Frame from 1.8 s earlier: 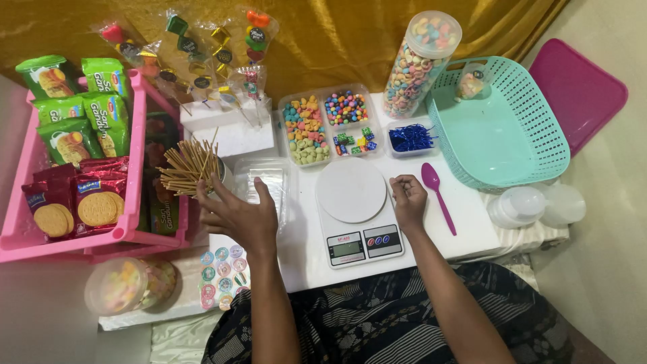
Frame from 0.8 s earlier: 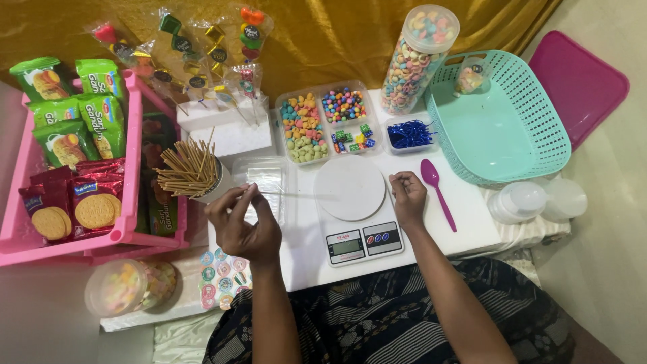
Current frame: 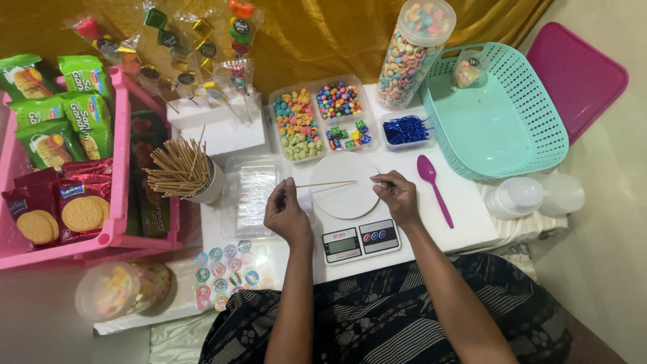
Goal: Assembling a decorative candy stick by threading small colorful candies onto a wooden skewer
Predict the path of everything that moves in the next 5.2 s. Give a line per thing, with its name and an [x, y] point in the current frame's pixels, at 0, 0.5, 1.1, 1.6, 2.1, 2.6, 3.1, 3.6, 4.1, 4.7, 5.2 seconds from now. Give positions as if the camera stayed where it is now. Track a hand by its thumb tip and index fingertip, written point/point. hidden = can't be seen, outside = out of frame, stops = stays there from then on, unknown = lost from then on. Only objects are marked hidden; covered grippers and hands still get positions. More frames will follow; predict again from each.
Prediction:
wooden skewer: [319, 185] [347, 184] [376, 210] [371, 224] [372, 228] [370, 226] [368, 226] [359, 218] stops
green dice candy: hidden hidden hidden hidden [363, 126] [356, 127] [357, 154] [351, 167] [350, 173] [348, 177] [346, 184]
left hand: [292, 181]/[285, 181] [328, 183]/[320, 185] [373, 211]/[371, 211] [372, 211]/[373, 213] [369, 214]/[370, 213] [369, 212]/[370, 211] [365, 210]/[367, 210] [356, 200]/[357, 203] [356, 200]/[356, 204] [353, 197]/[354, 201] [349, 194]/[351, 198]
right hand: [372, 186]/[372, 179] [387, 173]/[383, 176] [386, 180]/[381, 186] [380, 178]/[375, 182] [363, 129]/[369, 125] [351, 132]/[358, 127] [357, 155]/[361, 146] [353, 161]/[350, 159] [351, 166]/[349, 164] [347, 171]/[346, 167] [345, 179]/[342, 173]

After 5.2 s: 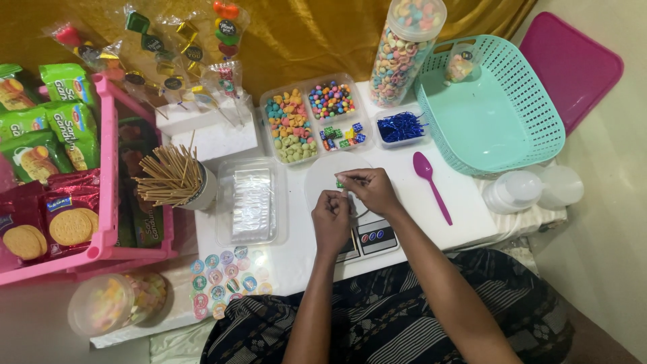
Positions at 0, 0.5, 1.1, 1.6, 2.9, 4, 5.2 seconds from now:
right hand: [340, 179]/[336, 174] [345, 178]/[342, 172] [343, 180]/[341, 173] [343, 180]/[341, 174] [354, 178]/[342, 185] [334, 133]/[336, 133] [327, 141]/[323, 131]

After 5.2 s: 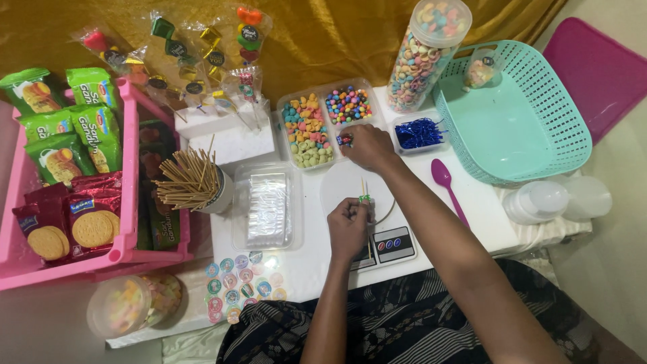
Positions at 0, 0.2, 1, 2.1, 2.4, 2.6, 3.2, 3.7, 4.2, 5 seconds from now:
wooden skewer: [367, 218] [366, 218] [362, 218] [361, 219] [361, 218] [362, 218] [370, 202] [401, 200] [403, 206] [392, 210]
green dice candy: [364, 199] [364, 199] [357, 199] [356, 198] [354, 198] [354, 199] [364, 195] [385, 191] [386, 201] [374, 205]
blue dice candy: [346, 140] [347, 139] [357, 186] [358, 187] [358, 188] [362, 190] [360, 187] [360, 188] [361, 191] [359, 195]
left hand: [365, 202]/[370, 206] [365, 202]/[369, 207] [357, 201]/[363, 205] [356, 200]/[363, 206] [355, 199]/[361, 205] [355, 199]/[360, 205] [366, 201]/[364, 195] [363, 199]/[349, 181] [361, 199]/[358, 189] [361, 203]/[356, 190]
right hand: [345, 147]/[341, 137] [346, 146]/[342, 138] [367, 189]/[364, 177] [356, 191]/[354, 189] [359, 195]/[354, 186] [362, 199]/[355, 190] [364, 193]/[361, 188] [388, 191]/[382, 188] [388, 198]/[383, 193] [374, 203]/[369, 197]

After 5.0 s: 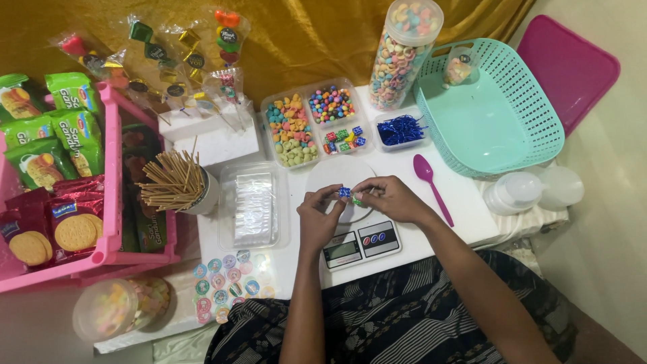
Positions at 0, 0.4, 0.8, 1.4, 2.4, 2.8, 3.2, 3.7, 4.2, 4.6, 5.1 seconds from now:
green dice candy: [358, 201] [366, 198] [364, 202] [356, 199] [345, 197] stops
left hand: [345, 199]/[341, 187] [336, 195]/[336, 184] [335, 194]/[336, 182] [336, 193]/[336, 181] [338, 193]/[334, 183] [331, 192]/[328, 184] [335, 197]/[334, 192] [339, 198]/[337, 194] [333, 193]/[334, 190] [336, 190]/[334, 189] [339, 190]/[338, 191]
right hand: [358, 200]/[353, 193] [367, 196]/[363, 191] [365, 198]/[359, 193] [360, 199]/[355, 194] [350, 197]/[346, 189] [349, 204]/[346, 185] [348, 203]/[345, 189] [344, 205]/[343, 188] [341, 203]/[338, 182] [350, 203]/[345, 189] [351, 206]/[347, 185]

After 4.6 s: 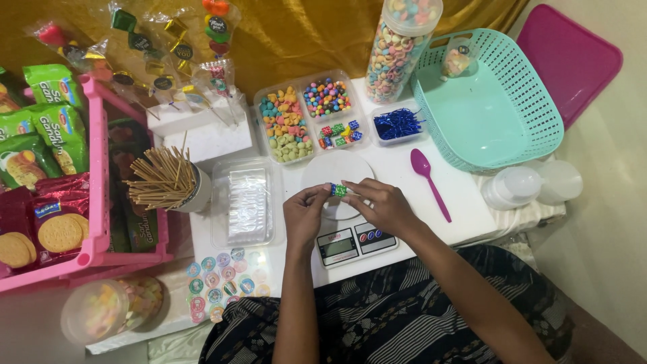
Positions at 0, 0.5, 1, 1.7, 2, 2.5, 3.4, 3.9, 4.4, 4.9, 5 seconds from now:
wooden skewer: [361, 197] [363, 197] [365, 199] [363, 200] [365, 193] [353, 203] [325, 198] stops
blue dice candy: [333, 189] [335, 191] [338, 192] [339, 191] [338, 181] [339, 177] [346, 181] stops
left hand: [330, 185]/[329, 184] [334, 185]/[333, 187] [335, 187]/[334, 193] [336, 188]/[334, 189] [317, 185]/[319, 185] [342, 196]/[331, 175] [333, 202]/[335, 186] [349, 195]/[339, 182] stops
right hand: [345, 199]/[341, 184] [346, 201]/[342, 180] [344, 200]/[340, 184] [343, 199]/[339, 185] [341, 189]/[344, 178] [344, 183]/[347, 177] [350, 187]/[353, 178] [356, 181]/[356, 187] [355, 179]/[357, 185] [350, 153]/[351, 150] [340, 139]/[344, 137]

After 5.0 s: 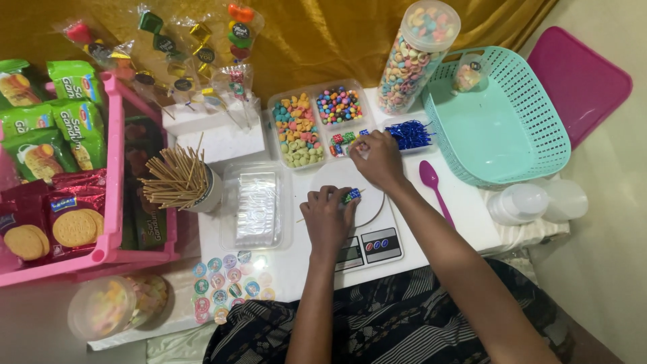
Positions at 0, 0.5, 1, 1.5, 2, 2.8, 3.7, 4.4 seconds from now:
red dice candy: [338, 139] [336, 141] [337, 140] [358, 154] [372, 182] [368, 189] [365, 190] [363, 194]
right hand: [352, 148]/[356, 145] [334, 146]/[344, 145] [335, 143]/[346, 142] [354, 158]/[362, 156] [377, 195]/[379, 175] [374, 195]/[365, 184] [370, 196]/[362, 186] [367, 198]/[359, 189]

